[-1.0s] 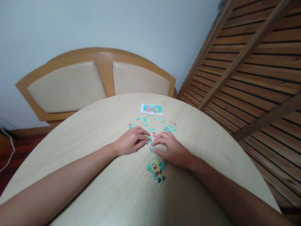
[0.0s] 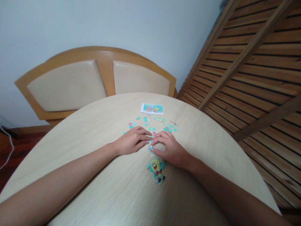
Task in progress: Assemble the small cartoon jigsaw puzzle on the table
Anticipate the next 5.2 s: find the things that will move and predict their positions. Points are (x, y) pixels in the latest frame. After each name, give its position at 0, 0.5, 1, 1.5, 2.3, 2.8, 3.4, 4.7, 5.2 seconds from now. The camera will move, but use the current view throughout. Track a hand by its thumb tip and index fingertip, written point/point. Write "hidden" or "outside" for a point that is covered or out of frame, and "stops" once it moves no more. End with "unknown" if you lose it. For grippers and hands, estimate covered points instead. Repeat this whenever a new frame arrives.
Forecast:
SpongeBob puzzle section: (157, 169) (157, 169) (157, 169) (165, 165) (163, 151) (162, 154) (160, 156) (164, 156) (164, 154)
Squidward head puzzle section: (150, 142) (150, 142) (150, 142) (150, 142) (156, 142) (157, 143) stops
left hand: (150, 143)/(155, 141) (150, 142)/(156, 140) (149, 142)/(155, 139) (150, 144)/(155, 139) (154, 148)/(159, 140) (153, 149)/(160, 142) (151, 151)/(161, 141) (153, 154)/(162, 143) (153, 154)/(163, 143)
right hand: (152, 150)/(151, 146) (152, 149)/(151, 146) (154, 158)/(154, 155) (164, 162)/(161, 159) (162, 149)/(161, 147) (161, 153)/(160, 150) (160, 155)/(159, 153) (163, 156)/(163, 148) (163, 155)/(162, 148)

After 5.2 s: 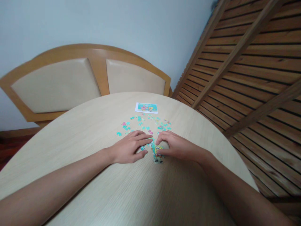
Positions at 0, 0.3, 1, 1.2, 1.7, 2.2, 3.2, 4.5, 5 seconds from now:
Squidward body puzzle section: (142, 149) (142, 149) (142, 149) (142, 149) (146, 155) (150, 158) (152, 159) stops
left hand: (147, 153)/(156, 142) (147, 155)/(157, 149) (151, 163)/(156, 152) (147, 157)/(149, 147) (146, 155)/(146, 153) (150, 161)/(152, 155) (153, 164)/(150, 157) (154, 166)/(151, 159) (148, 156)/(151, 158)
right hand: (156, 153)/(156, 147) (156, 151)/(156, 146) (158, 153)/(157, 153) stops

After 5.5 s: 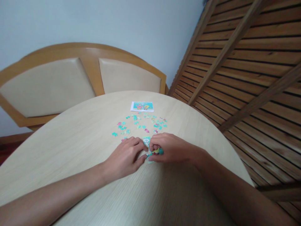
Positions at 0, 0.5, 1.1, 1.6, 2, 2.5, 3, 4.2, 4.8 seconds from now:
left hand: (145, 156)/(147, 153) (145, 155)/(147, 153) (145, 152)/(146, 150) (146, 151)/(147, 152) (146, 149)/(146, 152) (147, 150)/(147, 154) (147, 157)/(150, 157) (145, 172)/(152, 172) (145, 162)/(153, 160)
right hand: (150, 159)/(153, 153) (149, 164)/(151, 157) (149, 164)/(152, 154) (149, 164)/(151, 154) (150, 160)/(152, 153) (150, 159)/(151, 153) (155, 150)/(153, 149) (162, 128)/(164, 117) (170, 123)/(169, 122)

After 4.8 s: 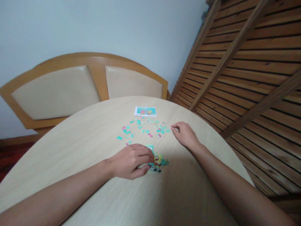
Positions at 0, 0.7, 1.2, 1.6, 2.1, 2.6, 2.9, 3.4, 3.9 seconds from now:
pink and teal puzzle piece: hidden (161, 135) (163, 138) (162, 137) (163, 137) (158, 139) (149, 144) (149, 151) (148, 157)
left hand: (149, 166)/(156, 165) (145, 149)/(150, 146) (145, 149)/(150, 146) (145, 150)/(150, 146) (145, 149)/(150, 146) (146, 147)/(149, 144) (149, 145)/(151, 144) (149, 151)/(150, 152) (148, 154)/(150, 154)
right hand: (173, 128)/(171, 127) (164, 140)/(160, 140) (162, 141)/(164, 138) (162, 140)/(162, 136) (162, 140)/(163, 137) (158, 140)/(157, 139) (150, 144)/(149, 142) (153, 155)/(152, 148) (153, 169)/(149, 150)

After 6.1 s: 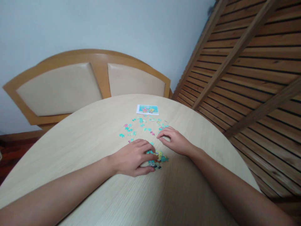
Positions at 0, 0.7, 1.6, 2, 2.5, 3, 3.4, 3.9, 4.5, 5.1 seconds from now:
teal puzzle piece: hidden hidden hidden hidden hidden (158, 141) (159, 148) stops
left hand: (155, 170)/(160, 160) (154, 166)/(156, 159) (151, 151)/(152, 150) (130, 131)/(132, 129) (143, 142)/(148, 137) (147, 163)/(157, 158) stops
right hand: (160, 138)/(157, 139) (159, 138)/(155, 131) (157, 141)/(152, 135) (158, 141)/(154, 135) (157, 141)/(152, 135) (161, 142)/(160, 144) (163, 147)/(156, 147) (164, 150)/(161, 146) (164, 150)/(163, 150) (162, 150)/(161, 150)

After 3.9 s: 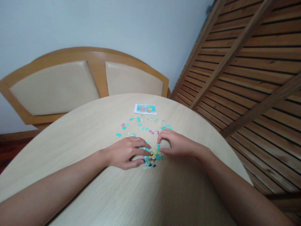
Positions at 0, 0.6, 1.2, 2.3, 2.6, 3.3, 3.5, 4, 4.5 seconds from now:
SpongeBob puzzle section: (153, 156) (153, 156) (153, 156) (153, 156) (153, 156) (158, 150) stops
Squidward head puzzle section: (145, 145) (145, 145) (145, 145) (145, 145) (145, 145) (150, 141) stops
Squidward body puzzle section: (146, 161) (146, 161) (146, 161) (146, 161) (146, 161) (151, 154) stops
pink and teal puzzle piece: (143, 155) (143, 155) (143, 155) (143, 155) (143, 155) (148, 150) stops
left hand: (144, 162)/(155, 158) (144, 163)/(155, 157) (144, 162)/(155, 157) (128, 127)/(130, 124) (121, 125)/(123, 122) (130, 131)/(128, 131) (130, 137)/(127, 136) (128, 147)/(132, 149) (137, 143)/(138, 144)
right hand: (161, 149)/(158, 146) (161, 149)/(160, 149) (159, 149)/(159, 149) (160, 150)/(158, 150) (159, 151)/(157, 149) (154, 156)/(148, 146) (154, 156)/(149, 146) (155, 156)/(150, 146) (155, 141)/(150, 135)

